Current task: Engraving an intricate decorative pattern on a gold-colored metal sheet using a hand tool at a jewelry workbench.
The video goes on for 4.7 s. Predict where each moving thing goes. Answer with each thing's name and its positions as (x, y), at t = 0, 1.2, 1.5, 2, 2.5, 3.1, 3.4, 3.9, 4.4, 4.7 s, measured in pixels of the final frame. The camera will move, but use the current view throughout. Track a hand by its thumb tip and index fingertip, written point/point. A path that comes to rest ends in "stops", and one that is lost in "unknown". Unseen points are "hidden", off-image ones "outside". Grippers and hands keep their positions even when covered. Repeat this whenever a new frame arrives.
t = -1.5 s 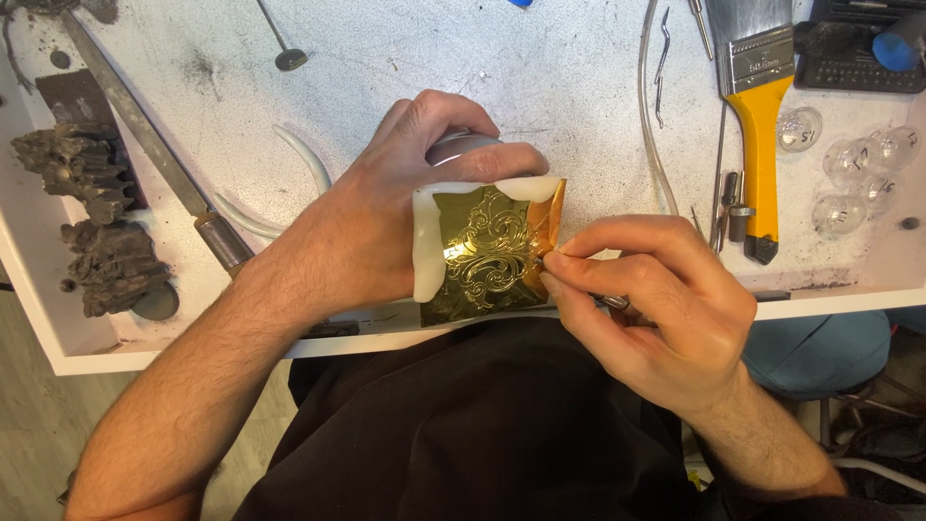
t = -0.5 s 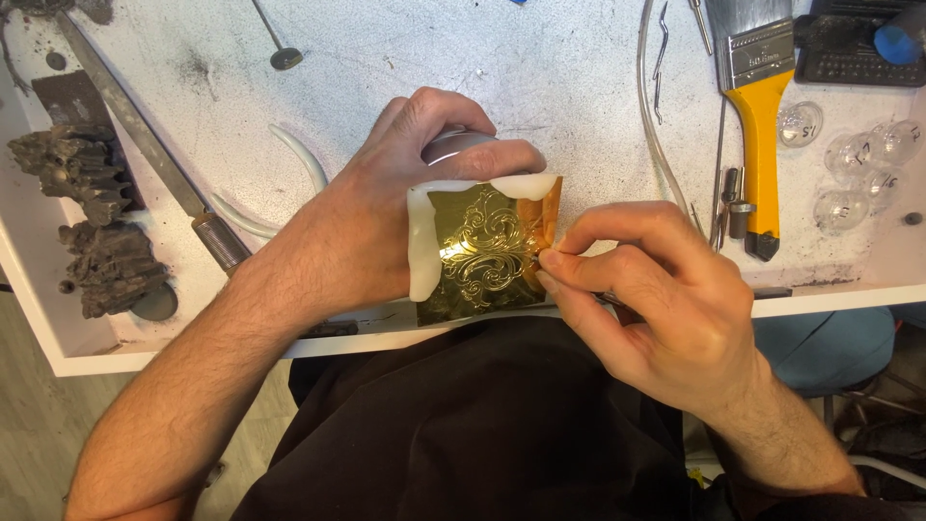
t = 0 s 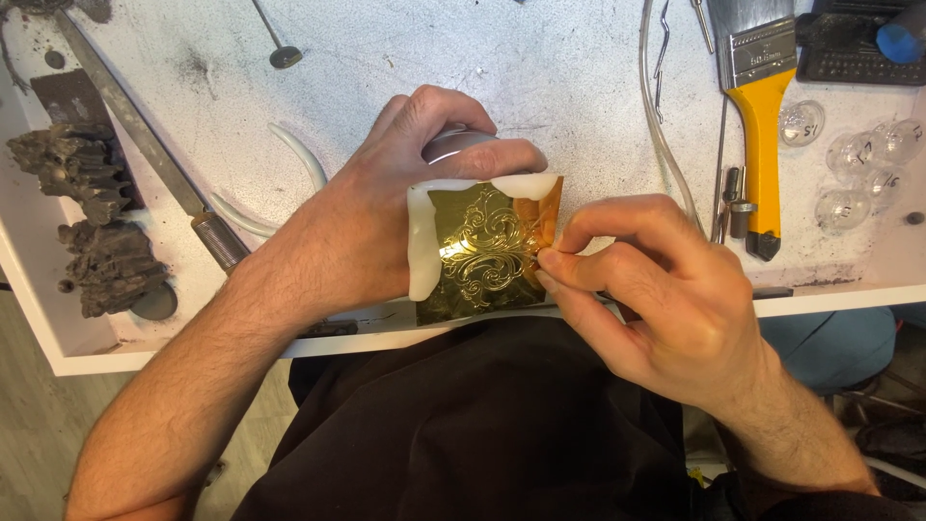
metal engraving handpiece with air hose: (596, 291) (595, 296) (594, 296) (593, 297) (591, 297) (588, 296) (678, 315) (726, 273) (699, 277) (704, 276)
left hand: (497, 236)/(534, 171) (491, 227)/(536, 170) (503, 235)/(536, 169) (470, 219)/(534, 169) (504, 239)/(534, 171) (510, 243)/(534, 169) (501, 241)/(533, 171) (503, 249)/(540, 176) (487, 257)/(569, 137) (417, 255)/(513, 137)
right hand: (548, 262)/(571, 274) (539, 268)/(559, 274) (541, 267)/(556, 271) (540, 266)/(555, 274) (538, 264)/(553, 276) (534, 264)/(552, 274) (631, 279)/(642, 275) (702, 243)/(709, 246) (668, 249)/(680, 245) (673, 248)/(687, 247)

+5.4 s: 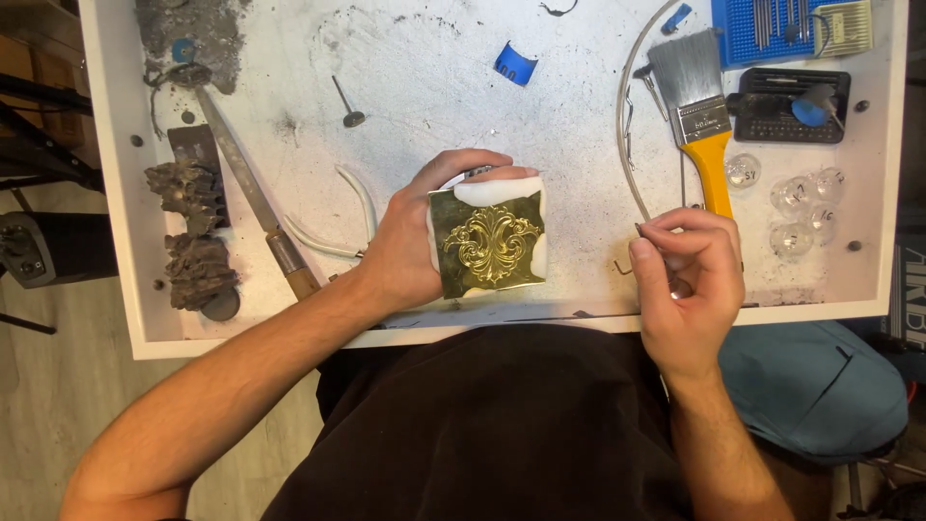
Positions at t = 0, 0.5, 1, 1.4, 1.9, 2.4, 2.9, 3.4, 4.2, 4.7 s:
gold engraved sheet mounted on a ball vise: (488, 237) (486, 227) (483, 213) (477, 217) (476, 218) (486, 216) (492, 211) (482, 201) (486, 202) (488, 214)
metal engraving handpiece with air hose: (667, 266) (658, 262) (658, 260) (656, 259) (652, 258) (649, 256) (647, 257) (647, 257) (649, 258) (584, 283)
left hand: (515, 249)/(528, 179) (515, 259)/(511, 183) (511, 248)/(495, 150) (506, 244)/(498, 144) (508, 252)/(495, 141) (514, 243)/(489, 140) (508, 219)/(504, 164) (510, 221)/(490, 142) (509, 232)/(512, 174) (517, 236)/(497, 202)
right hand: (644, 240)/(652, 240) (632, 236)/(643, 236) (631, 237)/(641, 237) (629, 237)/(637, 237) (624, 238)/(633, 235) (622, 235)/(631, 235) (620, 235)/(628, 236) (618, 235)/(629, 236) (622, 234)/(630, 234) (549, 268)/(559, 254)

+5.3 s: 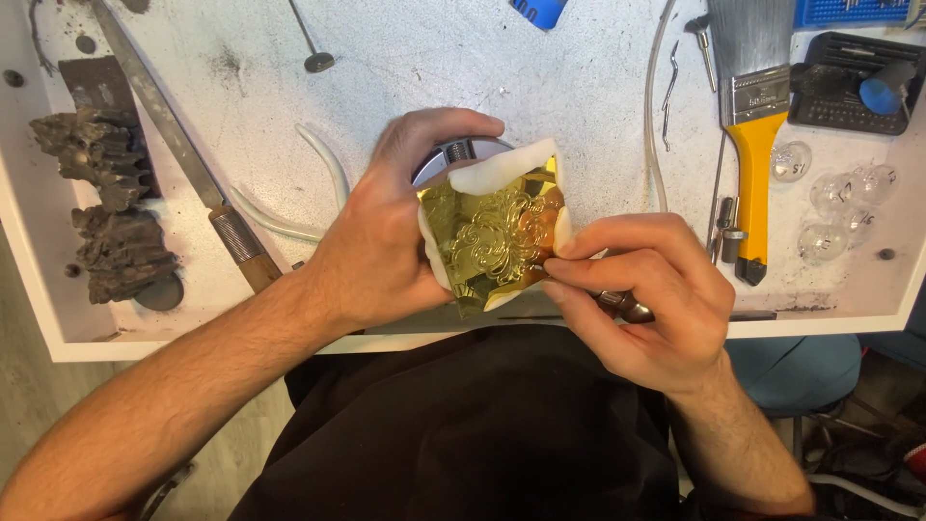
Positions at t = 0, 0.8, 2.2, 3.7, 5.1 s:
left hand: (529, 267)/(514, 185) (525, 277)/(533, 172) (532, 267)/(539, 185) (530, 263)/(533, 192) (535, 264)/(543, 206)

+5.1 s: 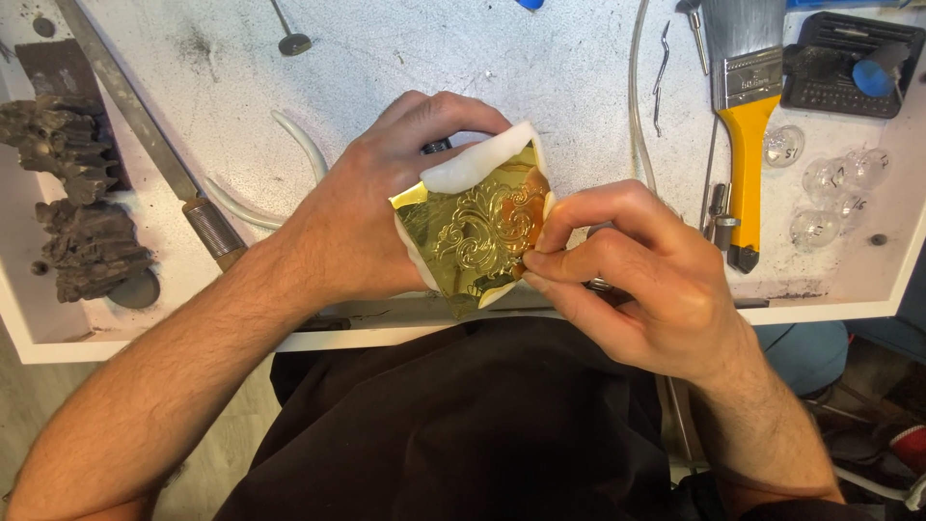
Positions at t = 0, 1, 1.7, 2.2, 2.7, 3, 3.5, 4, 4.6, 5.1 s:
right hand: (534, 269)/(549, 267) (533, 274)/(565, 285) (527, 270)/(565, 283) (531, 266)/(553, 267) (530, 269)/(551, 269) (534, 270)/(548, 265) (535, 269)/(566, 270) (532, 269)/(563, 274) (527, 270)/(560, 274) (529, 268)/(547, 268)

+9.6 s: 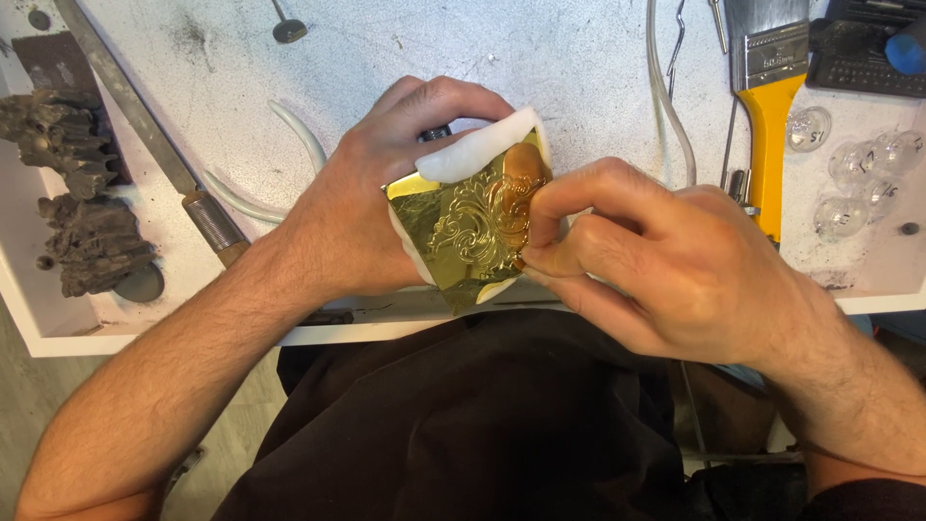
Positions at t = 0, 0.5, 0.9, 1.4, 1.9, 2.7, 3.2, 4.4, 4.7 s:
right hand: (536, 257)/(562, 252) (530, 261)/(581, 262) (530, 262)/(567, 263) (526, 261)/(558, 267) (528, 264)/(554, 264) (532, 263)/(551, 261) (533, 265)/(551, 261) (535, 258)/(567, 259) (534, 261)/(566, 259)

